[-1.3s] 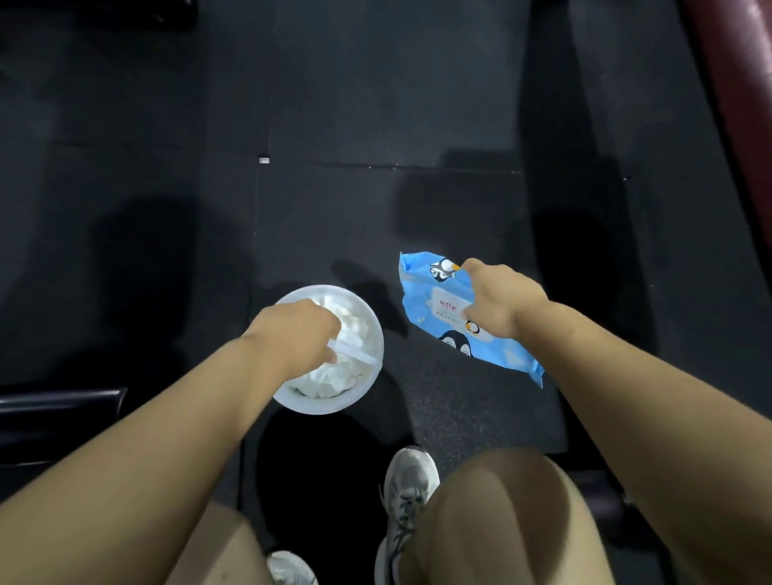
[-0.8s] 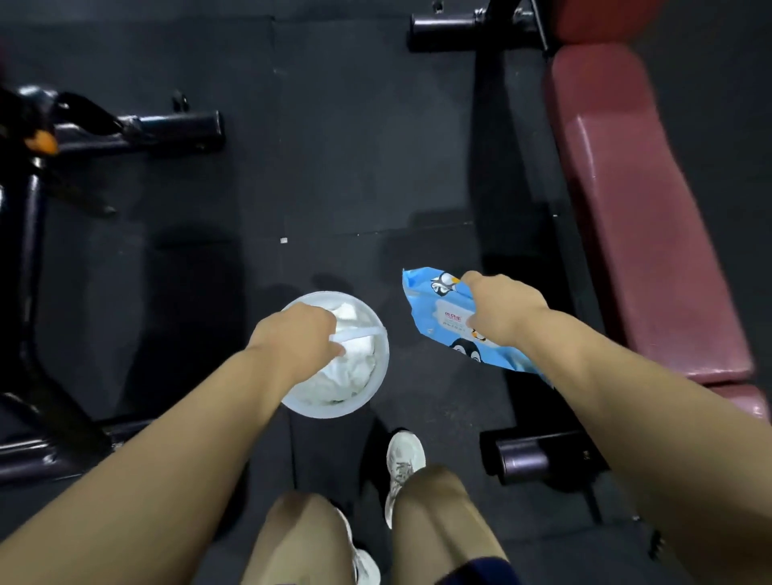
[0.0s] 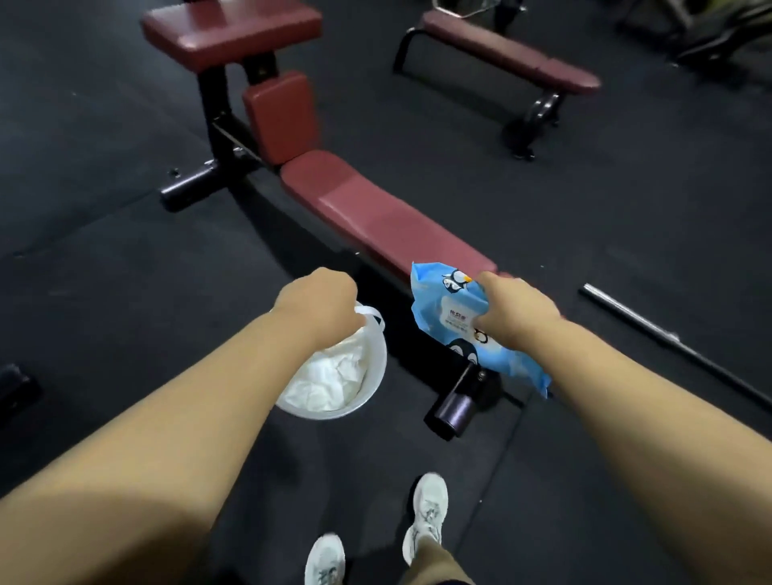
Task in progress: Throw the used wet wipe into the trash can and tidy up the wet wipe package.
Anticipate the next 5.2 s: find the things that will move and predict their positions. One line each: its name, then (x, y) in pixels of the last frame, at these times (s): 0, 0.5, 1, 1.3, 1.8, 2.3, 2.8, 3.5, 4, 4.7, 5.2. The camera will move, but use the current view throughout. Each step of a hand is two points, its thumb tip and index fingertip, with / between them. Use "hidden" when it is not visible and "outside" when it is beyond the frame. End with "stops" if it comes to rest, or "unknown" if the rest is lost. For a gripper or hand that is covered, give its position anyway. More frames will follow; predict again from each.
translucent plastic bucket of used wipes: (330, 365) (626, 398) outside outside outside outside outside outside outside outside outside
blue penguin wet wipe package: (470, 326) outside outside outside outside outside outside outside outside outside outside
left hand: (356, 312)/(339, 317) (673, 354)/(655, 346) outside outside outside outside outside outside outside outside outside
right hand: (482, 315)/(478, 296) outside outside outside outside outside outside outside outside outside outside

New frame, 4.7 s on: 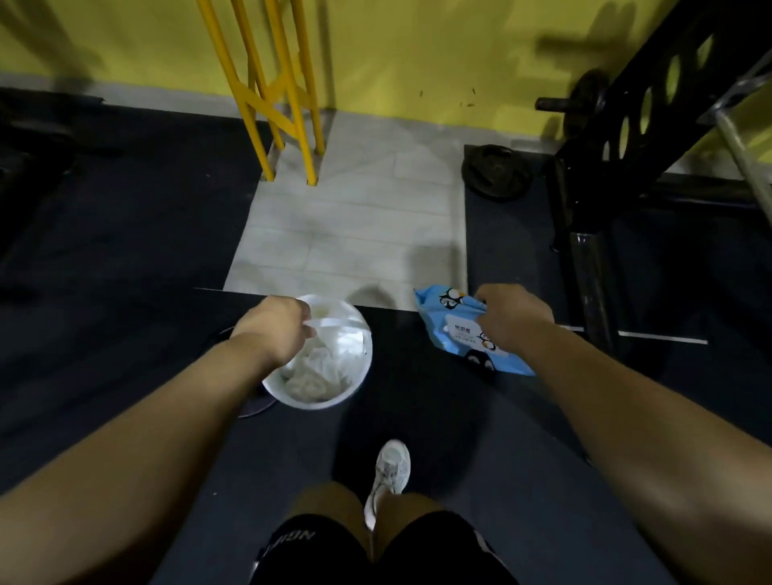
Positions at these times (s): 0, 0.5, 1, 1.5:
translucent plastic bucket of used wipes: (317, 353) (328, 220) (337, 220) (346, 250)
blue penguin wet wipe package: (470, 333) (424, 224) (404, 232) (399, 264)
left hand: (313, 331)/(306, 328) (326, 210)/(323, 213) (336, 217)/(333, 220) (340, 241)/(342, 243)
right hand: (489, 317)/(482, 314) (442, 215)/(436, 217) (414, 227)/(412, 228) (405, 255)/(401, 254)

